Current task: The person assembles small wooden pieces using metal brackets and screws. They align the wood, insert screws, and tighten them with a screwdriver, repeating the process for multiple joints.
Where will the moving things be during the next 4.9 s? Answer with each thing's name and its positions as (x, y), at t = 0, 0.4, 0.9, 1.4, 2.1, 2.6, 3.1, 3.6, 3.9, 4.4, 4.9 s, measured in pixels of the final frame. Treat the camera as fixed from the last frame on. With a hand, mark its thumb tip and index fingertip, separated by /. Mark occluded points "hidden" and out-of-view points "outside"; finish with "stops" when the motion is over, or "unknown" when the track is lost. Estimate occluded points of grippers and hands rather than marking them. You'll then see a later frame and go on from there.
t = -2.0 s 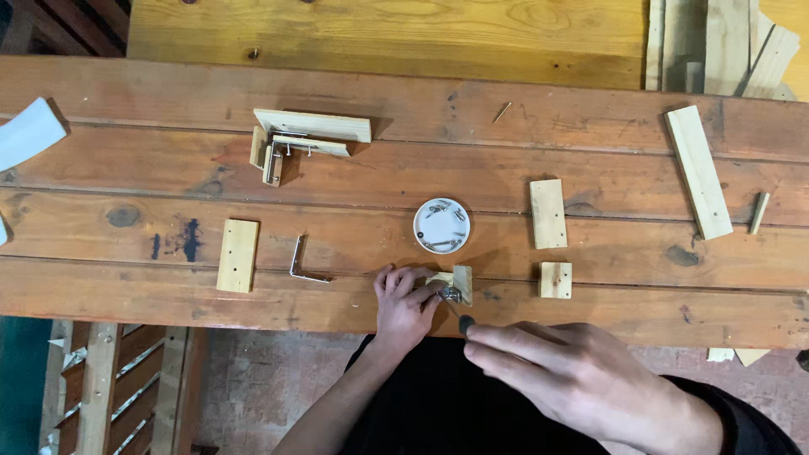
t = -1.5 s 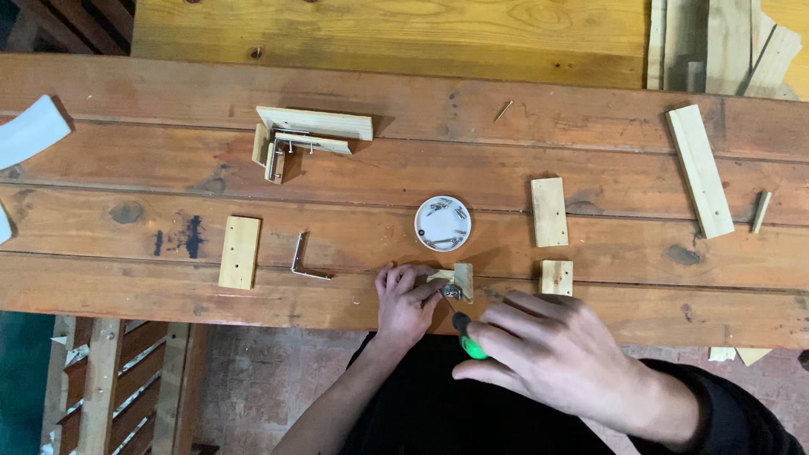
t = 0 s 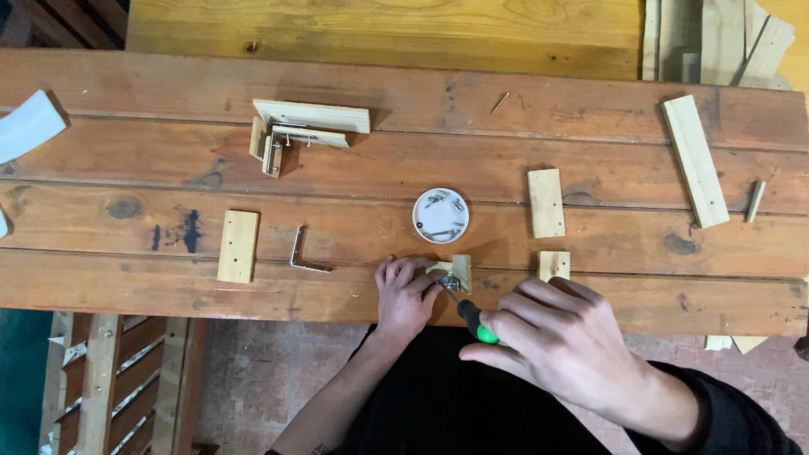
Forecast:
screwdriver with black and green handle: (465, 310) (466, 305) (552, 279) (501, 235) (529, 234) stops
wooden corner assembly with metal bracket: (453, 272) (453, 270) (449, 274) (455, 290) (446, 280) (416, 255) (312, 178) stops
small square wooden piece: (554, 265) (554, 265) (554, 265) (554, 265) (554, 265) (554, 265) (554, 265) (554, 265) (554, 265) (554, 265) (567, 276)
left hand: (440, 283)/(442, 274) (440, 283)/(442, 274) (444, 289)/(428, 255) (429, 289)/(428, 279) (429, 282)/(433, 274) (404, 265)/(401, 255) (304, 200)/(292, 182) (280, 199)/(265, 175) (340, 239)/(335, 205) (480, 271)/(477, 246) (560, 284)/(562, 262)
right hand: (457, 353)/(501, 332) (447, 353)/(518, 326) (554, 325)/(569, 315) (500, 323)/(482, 283) (457, 299)/(463, 282) (441, 261)/(438, 250) (333, 171)/(321, 162) (324, 171)/(332, 150) (370, 222)/(382, 204) (500, 267)/(509, 259) (569, 305)/(565, 267)

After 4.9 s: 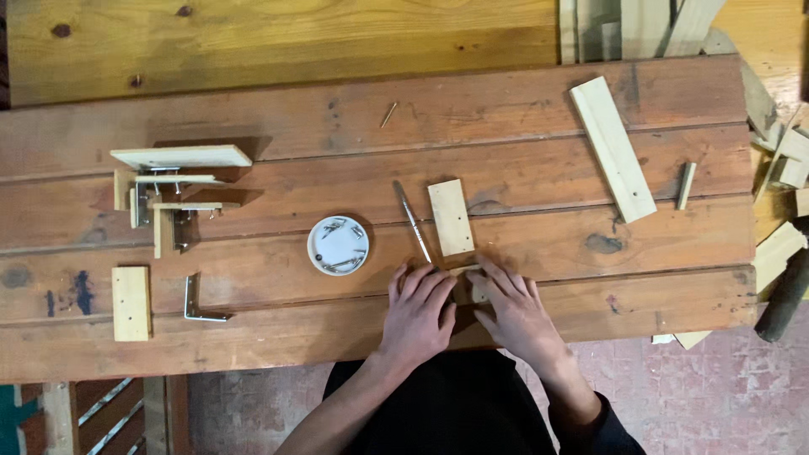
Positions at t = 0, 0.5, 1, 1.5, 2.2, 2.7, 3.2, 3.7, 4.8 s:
small square wooden piece: (477, 286) (394, 305) (344, 308) stops
left hand: (456, 302)/(456, 279) (381, 306)/(380, 285) (326, 312)/(322, 297) (321, 286)/(318, 277) (332, 265)/(326, 259) (327, 248)/(324, 243) (343, 258)/(346, 232) (330, 252)/(334, 244) (330, 273)/(331, 270)
right hand: (479, 317)/(470, 278) (400, 327)/(399, 304) (357, 327)/(350, 308) (343, 279)/(340, 275) (352, 253)/(350, 252) (357, 243)/(360, 238) (359, 242)/(358, 236) (359, 235)/(357, 233) (351, 246)/(351, 244)

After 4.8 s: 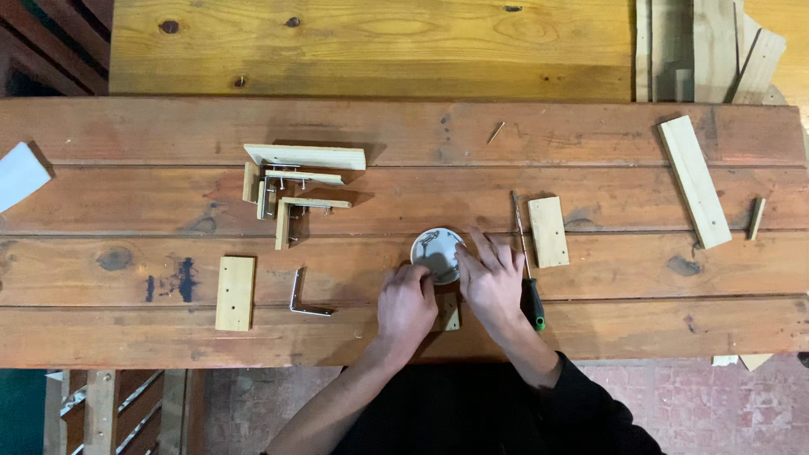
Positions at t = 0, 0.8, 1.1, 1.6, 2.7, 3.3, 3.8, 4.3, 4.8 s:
rectangular wooden board with holes: (549, 231) (549, 231) (549, 231) (549, 231) (534, 234) (489, 263) (411, 307) (393, 313) (412, 317)
round white dish of screws: (439, 255) (439, 255) (432, 250) (428, 214) stops
left hand: (428, 278)/(428, 275) (431, 281)/(428, 281) (431, 282)/(428, 283) (422, 252)/(420, 252) (541, 264)/(542, 256) (473, 265)/(461, 235) (386, 310)/(373, 291) (371, 320)/(356, 299) (314, 306)/(288, 295)
right hand: (459, 253)/(458, 251) (435, 257)/(442, 248) (431, 254)/(426, 248) (444, 259)/(448, 264) (537, 277)/(552, 246) (511, 299)/(523, 274) (443, 330)/(441, 308) (451, 339)/(452, 303) (389, 331)/(383, 314)

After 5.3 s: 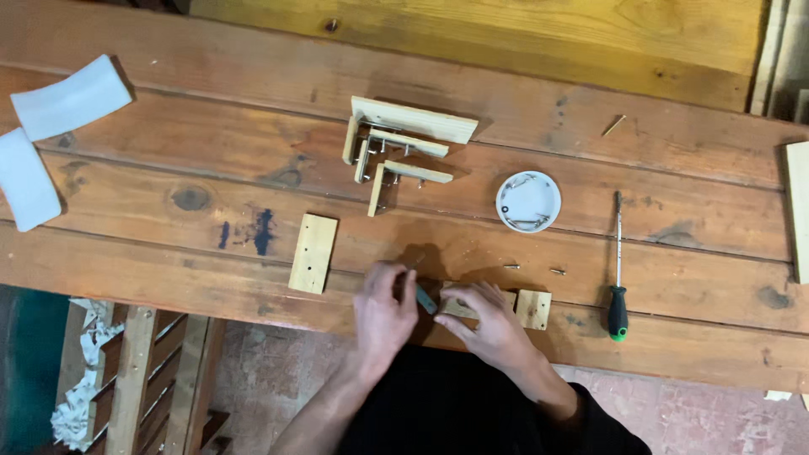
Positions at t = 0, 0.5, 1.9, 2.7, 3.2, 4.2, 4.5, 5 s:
rectangular wooden board with holes: (478, 303) (478, 303) (495, 304) (490, 318) (492, 318) (503, 313) stops
metal L-bracket: (421, 296) (487, 293) (479, 305) (481, 288) (494, 290) (495, 307) (501, 299) (498, 294)
left hand: (412, 271)/(408, 270) (475, 300)/(473, 291) (487, 322)/(465, 290) (482, 311)/(479, 295) (493, 307)/(497, 297) (502, 342)/(482, 312) (514, 339)/(491, 310) (507, 342)/(494, 312)
right hand: (441, 313)/(438, 292) (512, 303)/(502, 290) (500, 320)/(501, 315) (505, 342)/(502, 318) (502, 336)/(502, 313) (505, 294)/(503, 288) (505, 286)/(506, 283) (505, 280)/(506, 278)

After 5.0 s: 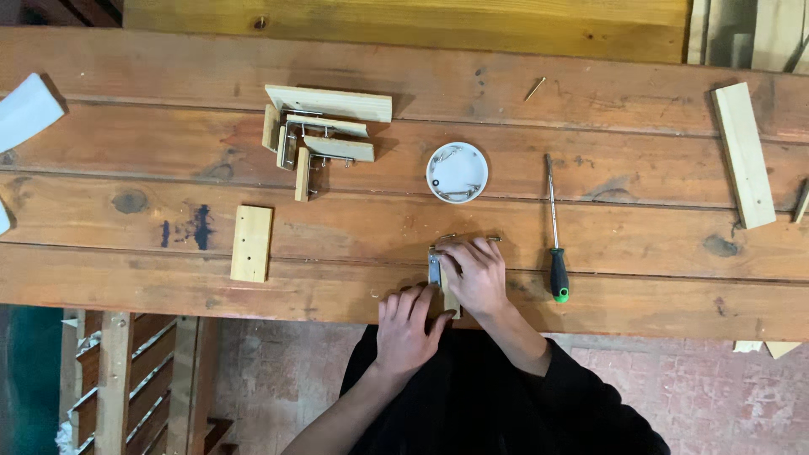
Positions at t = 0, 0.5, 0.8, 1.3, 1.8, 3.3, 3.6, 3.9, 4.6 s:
small square wooden piece: hidden hidden hidden hidden hidden (457, 233) (455, 236) (456, 244) (449, 251)
left hand: (449, 313)/(434, 285) (450, 314)/(434, 283) (449, 312)/(433, 283) (425, 264)/(425, 250) (433, 261)/(430, 246) (430, 267)/(433, 250) (433, 265)/(433, 251) (434, 265)/(432, 252) (434, 263)/(429, 245)
right hand: (440, 252)/(441, 250) (440, 251)/(441, 249) (441, 251)/(443, 248) (441, 251)/(438, 250) (442, 251)/(440, 249) (476, 236)/(478, 222) (472, 244)/(484, 221) (459, 256)/(464, 235) (444, 257)/(444, 240)

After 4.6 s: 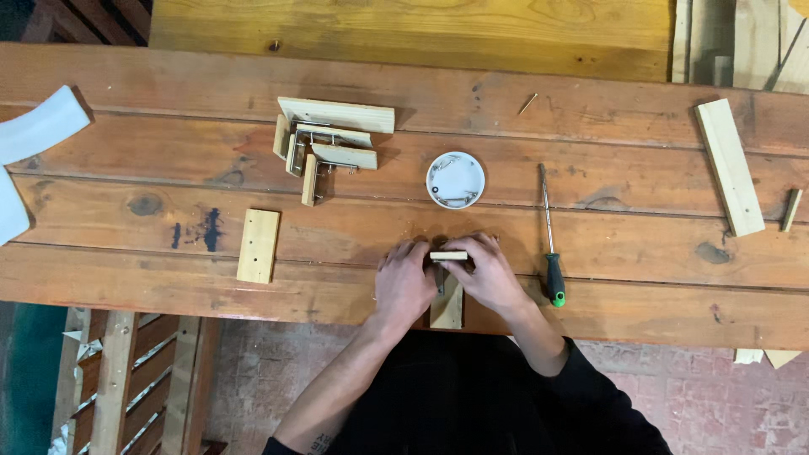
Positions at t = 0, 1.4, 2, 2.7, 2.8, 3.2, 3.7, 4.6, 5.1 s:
small square wooden piece: (449, 255) (459, 243) (457, 240) (457, 248) (457, 253) (458, 257) (459, 258) (508, 261) (508, 261)
rectangular wooden board with holes: (447, 296) (447, 296) (447, 296) (447, 296) (447, 296) (447, 296) (447, 296) (447, 296) (446, 277)
metal L-bracket: (440, 274) (442, 264) (441, 261) (440, 268) (439, 271) (439, 275) (443, 274) (436, 270) (429, 288)
left hand: (435, 269)/(431, 251) (435, 259)/(439, 250) (435, 257)/(436, 247) (437, 255)/(439, 248) (436, 257)/(438, 250) (436, 260)/(439, 254) (430, 266)/(429, 252) (435, 282)/(433, 260) (427, 287)/(409, 289)
right hand: (445, 263)/(445, 245) (448, 262)/(454, 239) (446, 259)/(452, 236) (449, 259)/(456, 243) (447, 261)/(453, 249) (448, 262)/(455, 252) (451, 262)/(459, 254) (451, 318)/(471, 289) (465, 305)/(453, 293)

